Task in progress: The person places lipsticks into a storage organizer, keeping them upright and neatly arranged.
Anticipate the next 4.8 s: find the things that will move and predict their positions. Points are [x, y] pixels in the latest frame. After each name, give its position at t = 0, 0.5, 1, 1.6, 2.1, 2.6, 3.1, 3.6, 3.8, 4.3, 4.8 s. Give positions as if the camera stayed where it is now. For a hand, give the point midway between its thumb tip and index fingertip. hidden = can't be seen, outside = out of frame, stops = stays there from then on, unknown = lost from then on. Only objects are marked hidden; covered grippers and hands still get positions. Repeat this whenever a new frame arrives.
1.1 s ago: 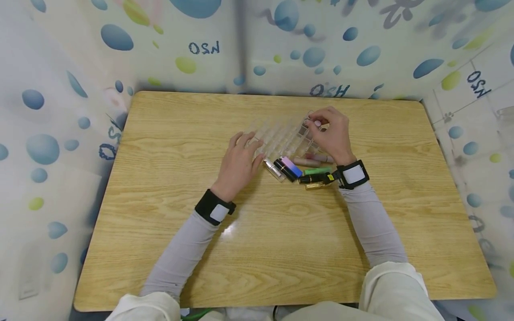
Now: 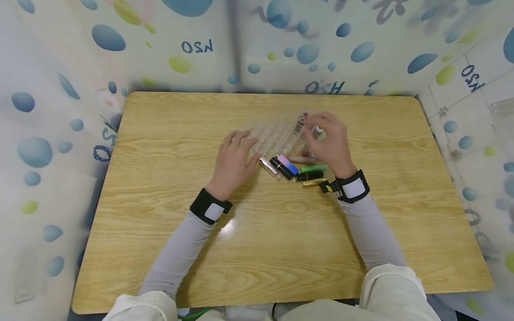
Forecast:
left hand: [254, 146] [255, 147] [257, 149] [258, 164] [258, 171] [259, 175] [263, 172] [266, 169] [267, 167] [268, 161] [269, 162]
right hand: [300, 127] [287, 148] [271, 167] [272, 175] [271, 175] [272, 176] [275, 171] [277, 166] [278, 163] [281, 155] [278, 155]

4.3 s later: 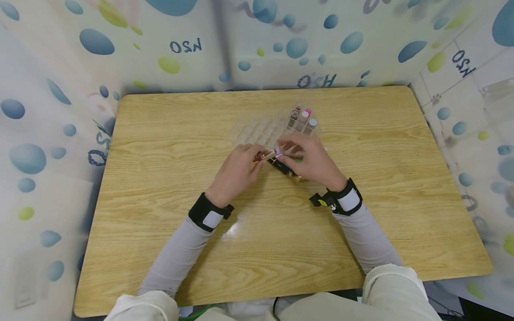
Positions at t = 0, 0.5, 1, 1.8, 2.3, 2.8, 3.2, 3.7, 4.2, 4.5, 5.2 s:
silver and rose-gold lipstick: [267, 156] [265, 156] [268, 156] [272, 156] [273, 150] [273, 140] [275, 129] [275, 120] [279, 112] [281, 108] [284, 108]
left hand: [261, 158] [262, 158] [265, 158] [249, 142] stops
right hand: [274, 151] [271, 150] [271, 151] [274, 150] [275, 145] [271, 133] [274, 121] [277, 111] [279, 103] [281, 98] [284, 99]

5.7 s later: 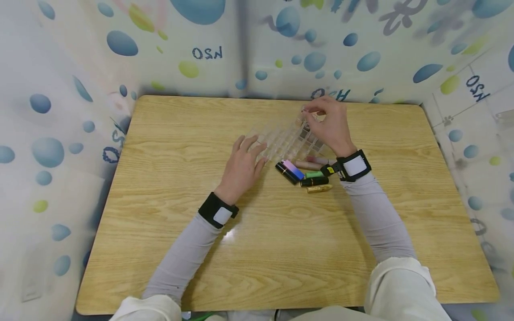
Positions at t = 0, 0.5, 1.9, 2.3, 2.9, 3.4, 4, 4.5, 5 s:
left hand: [262, 151] [262, 152] [262, 151] [262, 151] [262, 152] [262, 151] [262, 151] [265, 153] [273, 167]
right hand: [300, 110] [299, 111] [295, 120] [295, 120] [302, 119] [306, 132] [296, 154] [285, 169] [282, 178]

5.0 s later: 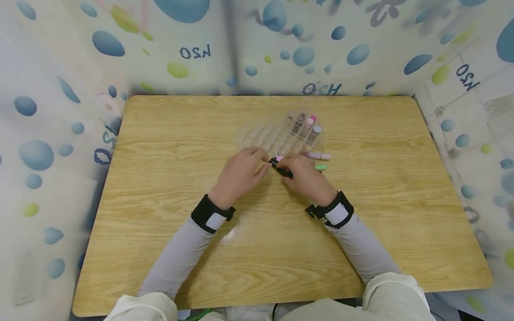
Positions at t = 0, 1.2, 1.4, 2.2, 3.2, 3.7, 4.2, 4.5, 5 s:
black lipstick with gold band: [280, 169] [277, 173] [277, 175] [275, 171] [278, 163] [277, 161] [282, 155] [282, 154] [282, 148]
left hand: [264, 164] [261, 173] [263, 173] [266, 174] [271, 168] [274, 166] [260, 151] [256, 147] [256, 147]
right hand: [275, 174] [278, 175] [279, 174] [276, 169] [275, 162] [273, 159] [280, 153] [280, 153] [280, 145]

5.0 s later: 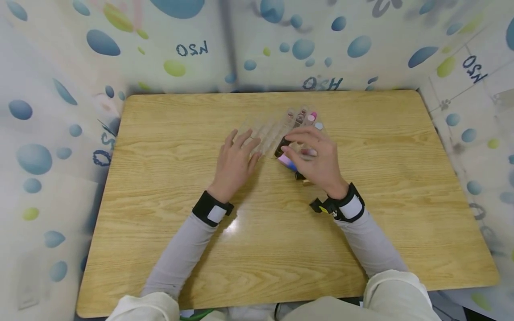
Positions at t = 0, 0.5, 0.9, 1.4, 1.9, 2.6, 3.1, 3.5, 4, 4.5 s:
black lipstick with gold band: [282, 147] [279, 135] [278, 124] [278, 114] [280, 108] [277, 112] [276, 117] [275, 120] stops
right hand: [280, 145] [278, 130] [277, 118] [278, 106] [278, 101] [273, 106] [273, 109] [272, 113] stops

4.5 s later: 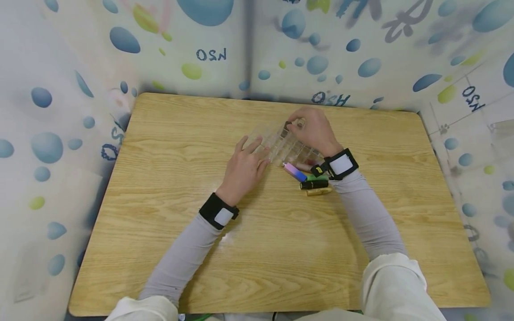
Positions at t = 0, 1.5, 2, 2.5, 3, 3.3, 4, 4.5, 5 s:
pink-to-blue gradient lipstick: [295, 172] [295, 172] [295, 171] [292, 173] [292, 171] [292, 167] [289, 163] [287, 166] [285, 166]
left hand: [265, 154] [273, 159] [275, 171] [276, 175] [276, 177] [277, 177] [278, 172] stops
right hand: [284, 124] [293, 158] [293, 170] [289, 174] [288, 172] [288, 170] [287, 165] stops

